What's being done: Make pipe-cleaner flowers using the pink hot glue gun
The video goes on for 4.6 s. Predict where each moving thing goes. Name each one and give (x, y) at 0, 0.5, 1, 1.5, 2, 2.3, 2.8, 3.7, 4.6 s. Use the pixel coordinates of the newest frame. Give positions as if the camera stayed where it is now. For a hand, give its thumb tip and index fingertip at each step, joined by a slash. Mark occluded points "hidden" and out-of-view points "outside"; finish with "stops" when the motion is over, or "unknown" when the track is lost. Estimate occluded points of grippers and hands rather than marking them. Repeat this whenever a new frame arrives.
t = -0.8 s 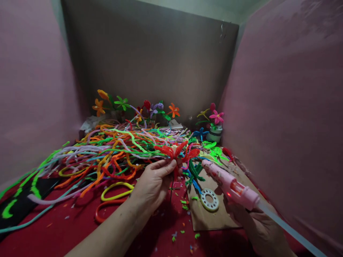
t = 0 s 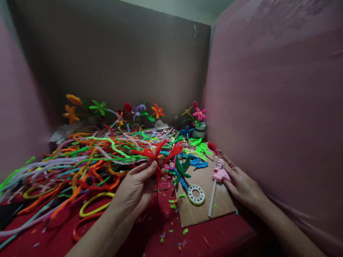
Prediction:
red pipe-cleaner flower: (153, 155) (161, 161) (161, 159) (167, 161) (167, 163) (168, 168) (165, 170) (148, 160) (151, 161)
pink hot glue gun: (222, 175) (232, 184) stops
red pipe-cleaner petal: (175, 151) (186, 160) (185, 159) (177, 161) (177, 165) (181, 171) (179, 172) hidden hidden
left hand: (157, 164)/(157, 160) (167, 172)/(168, 169) (168, 171)/(172, 164) (171, 176)/(171, 166) (172, 178)/(172, 169) (172, 178)/(176, 178) (170, 181)/(167, 183) (156, 171)/(153, 182) (159, 169)/(157, 172)
right hand: (228, 178)/(224, 167) (175, 172)/(172, 166) (176, 173)/(174, 173) (170, 175)/(170, 179) (167, 175)/(171, 177) (168, 177)/(169, 177) (168, 180)/(165, 180) (155, 168)/(153, 178) (157, 175)/(151, 173)

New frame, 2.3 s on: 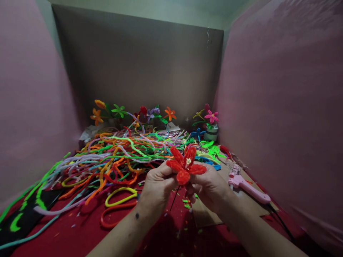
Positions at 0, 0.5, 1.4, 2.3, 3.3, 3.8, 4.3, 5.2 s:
red pipe-cleaner flower: (185, 166) (183, 167) (167, 158) (167, 159) (169, 166) (161, 157) (163, 159) (164, 159)
tape roll with white core: (207, 194) (207, 194) (207, 194) (207, 194) (207, 194) (211, 192) (216, 185) (186, 171)
left hand: (190, 176)/(193, 175) (188, 179)/(185, 179) (174, 168)/(172, 178) (175, 167)/(173, 170) (177, 175)/(179, 180) (165, 165)/(166, 165) (168, 169)/(170, 167) (168, 168)/(172, 163)
right hand: (186, 174)/(185, 175) (187, 177)/(183, 177) (174, 165)/(171, 175) (174, 173)/(168, 171) (176, 179)/(173, 187) (207, 194)/(203, 190) (218, 197)/(208, 172) (193, 172)/(185, 158)

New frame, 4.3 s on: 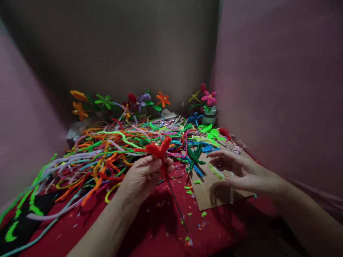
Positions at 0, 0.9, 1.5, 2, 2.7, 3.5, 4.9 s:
red pipe-cleaner flower: (158, 151) (158, 151) (166, 155) (163, 152) (162, 153) (169, 153) (156, 151)
tape roll with white core: (217, 171) (183, 162) (181, 172) (177, 169) (177, 168) (186, 173) hidden
left hand: (164, 161)/(166, 158) (164, 160)/(168, 154) (172, 167)/(175, 158) (170, 164)/(171, 160) (168, 162)/(168, 158) (174, 164)/(177, 159) (168, 163)/(166, 155)
right hand: (220, 182)/(208, 158) (192, 162)/(182, 147) (185, 165)/(183, 161) (188, 161)/(188, 163) (184, 164)/(181, 155) (181, 163)/(178, 161) (171, 166)/(166, 169)

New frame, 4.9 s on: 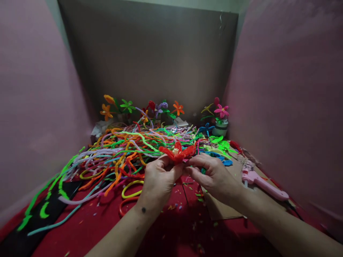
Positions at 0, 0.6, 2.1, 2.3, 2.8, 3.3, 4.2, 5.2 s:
red pipe-cleaner flower: (177, 153) (178, 152) (189, 160) (189, 159) (187, 159) (190, 158) (195, 158) (196, 161)
left hand: (189, 164)/(186, 157) (187, 162)/(188, 162) (194, 172)/(194, 173) (190, 169)/(193, 176) (185, 166)/(194, 171) (191, 166)/(191, 178) (195, 171)/(198, 179) (195, 172)/(195, 186)
right hand: (189, 168)/(184, 171) (192, 160)/(192, 167) (190, 168)/(187, 172) (192, 169)/(184, 168) (193, 172)/(186, 173) (192, 168)/(188, 169) (195, 169)/(196, 175) (196, 171)/(192, 170)

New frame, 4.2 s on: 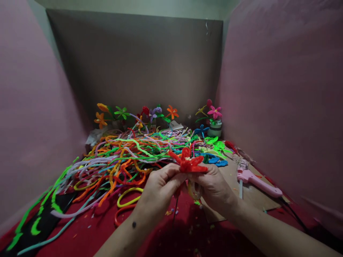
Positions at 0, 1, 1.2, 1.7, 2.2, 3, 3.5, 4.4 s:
red pipe-cleaner flower: (187, 163) (187, 165) (187, 162) (186, 174) (179, 153) (185, 161) (185, 157) (185, 163)
tape roll with white core: (195, 190) (199, 194) (198, 191) (199, 201) (189, 178) (195, 184) (192, 180) (193, 188)
left hand: (187, 175)/(190, 184) (186, 177)/(187, 190) (188, 172)/(190, 177) (182, 185)/(178, 200) (176, 169)/(179, 175) (178, 174)/(179, 188) (179, 169)/(183, 176) (166, 166)/(176, 157)
right hand: (187, 173)/(188, 180) (188, 175)/(184, 175) (190, 171)/(185, 165) (188, 185)/(188, 188) (179, 164)/(174, 160) (185, 174)/(191, 176) (183, 165)/(180, 161) (181, 174)/(177, 169)

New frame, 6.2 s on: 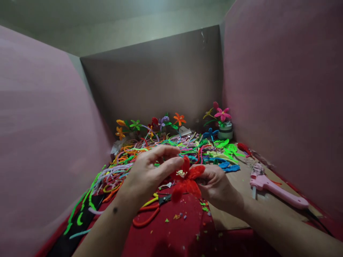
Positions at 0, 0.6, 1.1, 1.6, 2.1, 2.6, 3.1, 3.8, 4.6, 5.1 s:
red pipe-cleaner flower: (187, 181) (188, 188) (191, 195) (190, 199) (189, 189) (190, 167) (193, 166) (191, 165) (193, 161) (189, 161)
tape roll with white core: hidden hidden hidden hidden hidden (200, 189) (198, 190) (200, 188) (200, 182) (199, 184)
left hand: (181, 161)/(184, 157) (188, 167)/(192, 164) (191, 189)/(208, 180) (201, 182)/(198, 189) (194, 167)/(193, 168) (186, 181)/(187, 159) (190, 176)/(190, 183) (185, 183)/(196, 178) (192, 167)/(193, 175) (187, 169)/(189, 179)
right hand: (187, 184)/(185, 190) (185, 196)/(185, 201) (186, 201)/(188, 205) (191, 200)/(198, 206) (189, 197)/(189, 199) (187, 179)/(182, 169) (185, 180)/(183, 178) (188, 177)/(185, 170) (191, 168)/(196, 172) (191, 169)/(189, 169)

